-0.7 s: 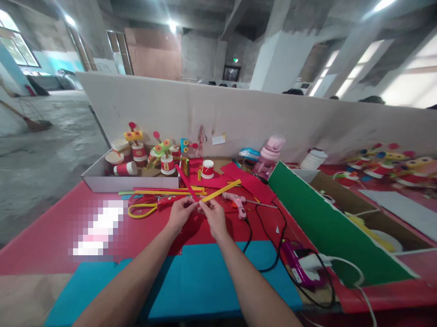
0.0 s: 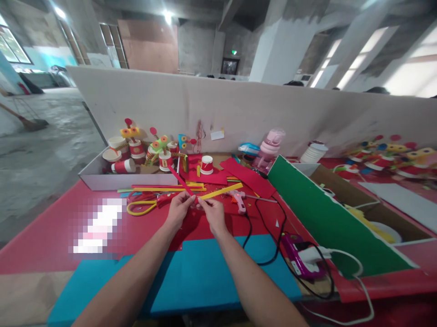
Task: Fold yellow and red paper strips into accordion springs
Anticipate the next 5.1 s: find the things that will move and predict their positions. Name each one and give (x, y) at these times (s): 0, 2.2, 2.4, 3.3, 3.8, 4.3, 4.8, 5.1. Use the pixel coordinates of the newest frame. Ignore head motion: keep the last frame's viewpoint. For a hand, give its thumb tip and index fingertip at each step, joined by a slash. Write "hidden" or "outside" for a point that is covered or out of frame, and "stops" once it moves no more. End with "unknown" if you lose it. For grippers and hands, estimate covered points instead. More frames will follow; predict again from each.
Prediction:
yellow paper strip: (221, 192) (209, 178) (209, 178) (215, 182) (212, 181) (217, 184) stops
red paper strip: (181, 181) (173, 173) (173, 173) (180, 175) stops
right hand: (199, 198)/(197, 202) (204, 194)/(207, 184) (207, 193)/(209, 182) (210, 191)/(210, 183) (212, 192)/(211, 181) (206, 195)/(209, 182) stops

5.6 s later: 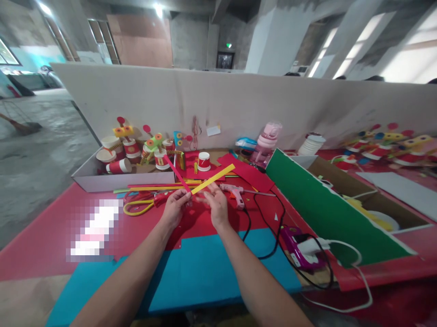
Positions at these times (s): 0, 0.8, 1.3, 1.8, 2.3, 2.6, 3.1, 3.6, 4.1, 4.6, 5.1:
yellow paper strip: (213, 179) (211, 177) (211, 176) (210, 176) (211, 176) (211, 176) (211, 176) (211, 176) (209, 176) (200, 169) (207, 175)
red paper strip: (178, 174) (177, 174) (176, 174) (175, 174) (176, 175) (176, 174) (176, 174) (176, 174) (175, 174) (168, 175) (174, 175)
right hand: (205, 191)/(204, 182) (234, 184)/(214, 177) (233, 184)/(216, 175) (231, 184)/(215, 177) (204, 192)/(214, 175) (202, 193)/(210, 176) (213, 186)/(216, 198) (200, 199)/(214, 203) (200, 195)/(204, 201) (192, 204)/(205, 209) (187, 207)/(195, 213)

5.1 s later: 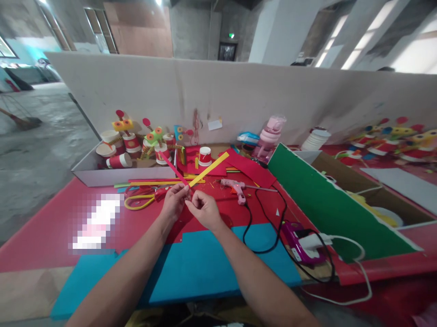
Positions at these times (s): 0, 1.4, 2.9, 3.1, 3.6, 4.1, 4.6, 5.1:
yellow paper strip: (208, 170) (222, 182) (219, 180) (222, 179) (216, 177) (220, 181) (221, 184) (221, 186)
red paper strip: (174, 170) (186, 168) (183, 169) (183, 170) (178, 170) (188, 169) (189, 171) (195, 172)
left hand: (189, 188)/(186, 190) (195, 191)/(193, 194) (195, 191)/(195, 194) (195, 190)/(195, 194) (194, 189)/(193, 194) (196, 190)/(194, 194) (193, 188)/(194, 193) (198, 192)/(196, 196)
right hand: (187, 202)/(196, 208) (197, 190)/(195, 189) (197, 190)/(196, 192) (198, 190)/(197, 190) (195, 191)/(197, 193) (197, 190)/(197, 193) (197, 191)/(196, 193) (199, 189)/(201, 194)

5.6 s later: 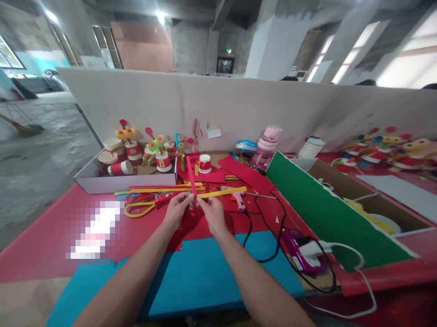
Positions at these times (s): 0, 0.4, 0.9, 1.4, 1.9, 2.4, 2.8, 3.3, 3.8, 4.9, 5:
yellow paper strip: (222, 193) (221, 192) (221, 192) (219, 191) (221, 190) (220, 191) (221, 193) (222, 193) (222, 195) (177, 213) (178, 212)

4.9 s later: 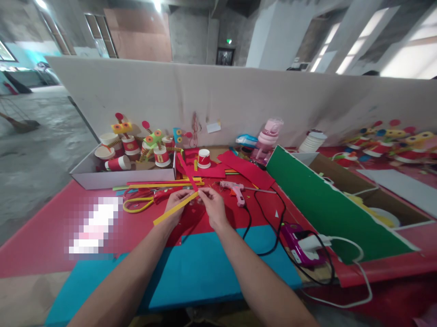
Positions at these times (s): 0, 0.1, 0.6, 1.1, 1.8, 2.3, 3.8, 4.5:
yellow paper strip: (176, 208) (177, 207) (174, 180) (183, 175) (184, 173) (189, 171) stops
red paper strip: (188, 172) (192, 171) (209, 173) (213, 180) (215, 187) (219, 189) stops

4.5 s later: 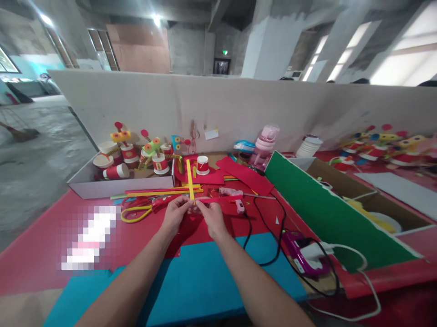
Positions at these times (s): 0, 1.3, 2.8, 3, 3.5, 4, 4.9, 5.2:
red paper strip: (218, 199) (217, 198) (220, 202) (219, 201) (220, 200) (220, 199) (187, 211) (172, 213)

